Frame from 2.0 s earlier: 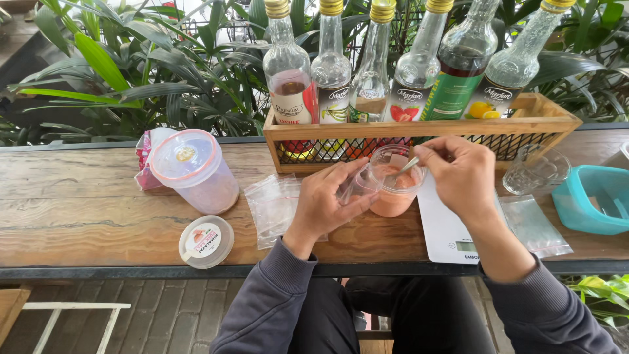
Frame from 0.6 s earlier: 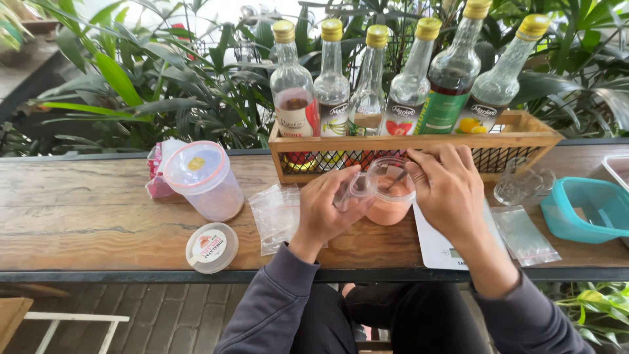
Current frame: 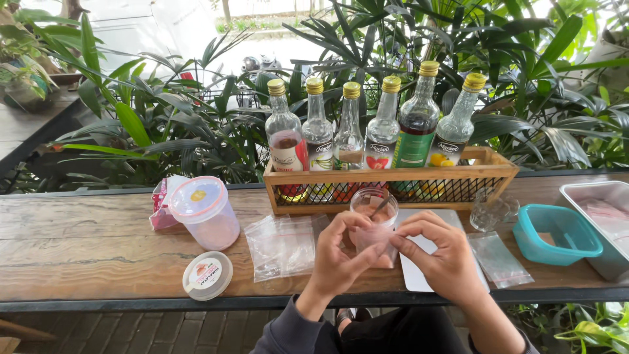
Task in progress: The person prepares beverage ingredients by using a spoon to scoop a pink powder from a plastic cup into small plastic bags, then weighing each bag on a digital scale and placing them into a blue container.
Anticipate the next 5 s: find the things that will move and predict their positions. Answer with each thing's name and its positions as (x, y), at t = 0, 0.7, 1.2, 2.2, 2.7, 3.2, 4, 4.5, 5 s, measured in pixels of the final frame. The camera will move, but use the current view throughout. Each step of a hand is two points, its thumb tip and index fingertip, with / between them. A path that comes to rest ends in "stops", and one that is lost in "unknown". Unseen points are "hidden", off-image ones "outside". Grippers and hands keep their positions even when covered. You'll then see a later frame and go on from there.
small clear zip bag with pink powder: (375, 244) (415, 252) (447, 256) (438, 246) (440, 243) (440, 243) (438, 242) (435, 244) (453, 247)
left hand: (381, 247)/(368, 228) (412, 243)/(404, 243) (433, 236)/(429, 240) (431, 257)/(426, 253) (417, 260)/(414, 260) (407, 263)/(404, 266) (409, 263)/(405, 266) (424, 256)/(427, 249) (446, 238)/(447, 232)
right hand: (393, 240)/(395, 241) (427, 244)/(431, 247) (460, 240)/(466, 244) (451, 236)/(444, 233) (490, 249)/(489, 245) (481, 248)/(480, 248) (451, 229)/(442, 213) (436, 232)/(430, 224) (461, 235)/(460, 233)

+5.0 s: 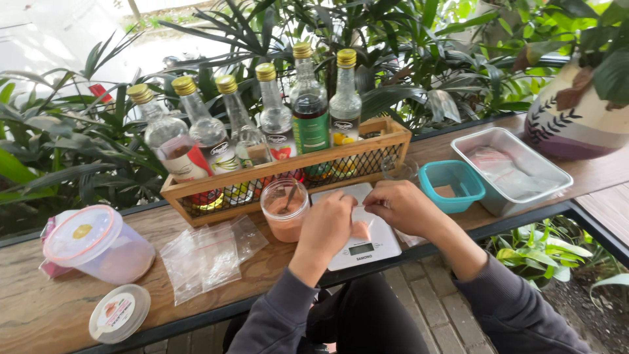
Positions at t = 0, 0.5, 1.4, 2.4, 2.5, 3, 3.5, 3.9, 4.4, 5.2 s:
small clear zip bag with pink powder: (361, 222) (452, 172) (455, 180) (458, 182) (457, 180) (451, 184) (454, 185) (455, 192) (442, 195) (403, 204)
left hand: (354, 215)/(355, 209) (443, 150)/(450, 151) (445, 165)/(442, 167) (442, 173)/(444, 176) (441, 172)/(444, 174) (447, 170)/(450, 170) (444, 182)/(446, 179) (444, 198)/(444, 191) (507, 252)/(497, 191) (211, 281)/(251, 224)
right hand: (368, 209)/(366, 207) (470, 153)/(468, 149) (469, 167)/(467, 162) (460, 202)/(455, 198) (463, 196)/(454, 195) (460, 179)/(458, 176) (457, 184)/(459, 174) (469, 195)/(461, 188) (493, 210)/(465, 185) outside/(235, 288)

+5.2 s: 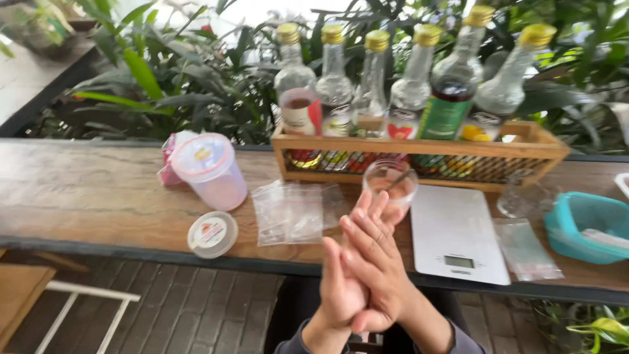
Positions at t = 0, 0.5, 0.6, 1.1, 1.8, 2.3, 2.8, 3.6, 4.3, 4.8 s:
small clear zip bag: hidden (304, 204) (304, 204) (307, 205) (327, 210) (325, 215) (322, 224) (347, 214) (336, 217) (348, 212)
left hand: (324, 238)/(370, 194) (317, 235)/(312, 215) (320, 238)/(313, 221) (310, 215)/(313, 202) (312, 217)/(304, 189) (314, 218)/(320, 207) (322, 232)/(318, 215) (332, 223)/(328, 203) (337, 232)/(313, 182) (327, 219)/(324, 204)
right hand: (362, 332)/(342, 253) (325, 242)/(319, 220) (328, 240)/(322, 224) (339, 229)/(334, 196) (336, 224)/(334, 216) (336, 224)/(341, 215) (327, 236)/(329, 216) (358, 215)/(369, 215) (353, 220)/(353, 211) (379, 214)/(372, 207)

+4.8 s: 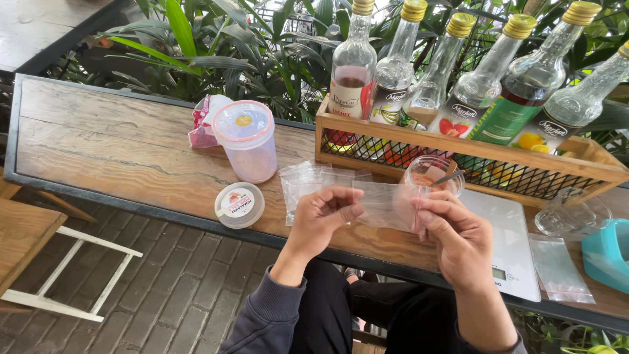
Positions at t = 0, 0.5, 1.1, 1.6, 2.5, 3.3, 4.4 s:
small clear zip bag: (385, 206) (380, 216) (390, 212) (387, 208) (393, 209) (404, 213) (397, 206)
left hand: (363, 210)/(361, 194) (355, 200)/(362, 197) (383, 224)/(393, 190) (368, 209)/(387, 183) (375, 208)/(372, 192) (407, 219)/(408, 193) (415, 218)/(414, 186)
right hand: (421, 212)/(413, 204) (401, 228)/(405, 219) (410, 214)/(406, 212) (395, 236)/(399, 209) (414, 216)/(425, 212) (395, 233)/(396, 227) (403, 217)/(403, 201)

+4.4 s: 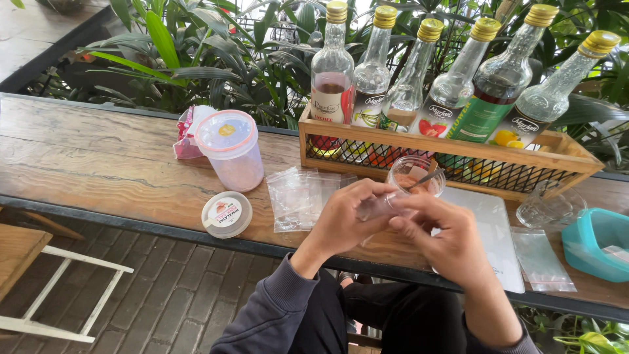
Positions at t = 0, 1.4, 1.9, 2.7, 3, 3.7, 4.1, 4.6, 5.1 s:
small metal spoon: (422, 180) (443, 175) (436, 163) (428, 179) (447, 173) (403, 178) (419, 168) (427, 183) (450, 166)
small clear zip bag: (381, 207) (376, 188) stops
left hand: (399, 218)/(397, 187) (391, 201)/(388, 167) stops
right hand: (387, 218)/(387, 202) (460, 164)/(462, 161) (453, 149)/(456, 149) (438, 165)/(444, 161) (459, 162)/(459, 161) (403, 178)/(404, 172) (439, 165)/(443, 162) (435, 169)/(439, 169) (472, 150)/(475, 149)

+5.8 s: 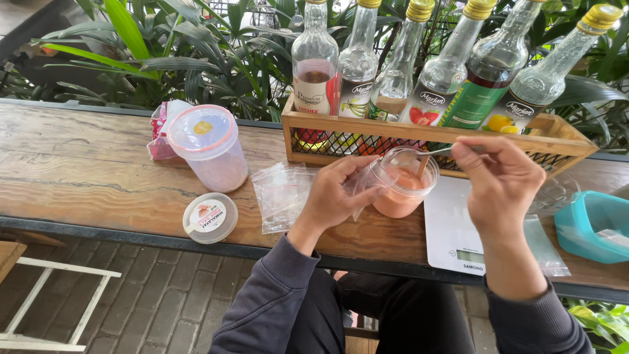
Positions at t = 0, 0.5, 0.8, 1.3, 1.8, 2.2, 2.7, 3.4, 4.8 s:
small metal spoon: (432, 152) (420, 166) (441, 156) (393, 183) (414, 170) (432, 161) (408, 158) (418, 170) (418, 170)
right hand: (455, 145)/(463, 141) (435, 151)/(434, 152) (463, 142)/(467, 140) (390, 186)/(392, 180) (421, 156)/(428, 152) (452, 145)/(453, 147) (420, 141)/(426, 137) (423, 159)/(430, 153) (426, 155)/(425, 158)

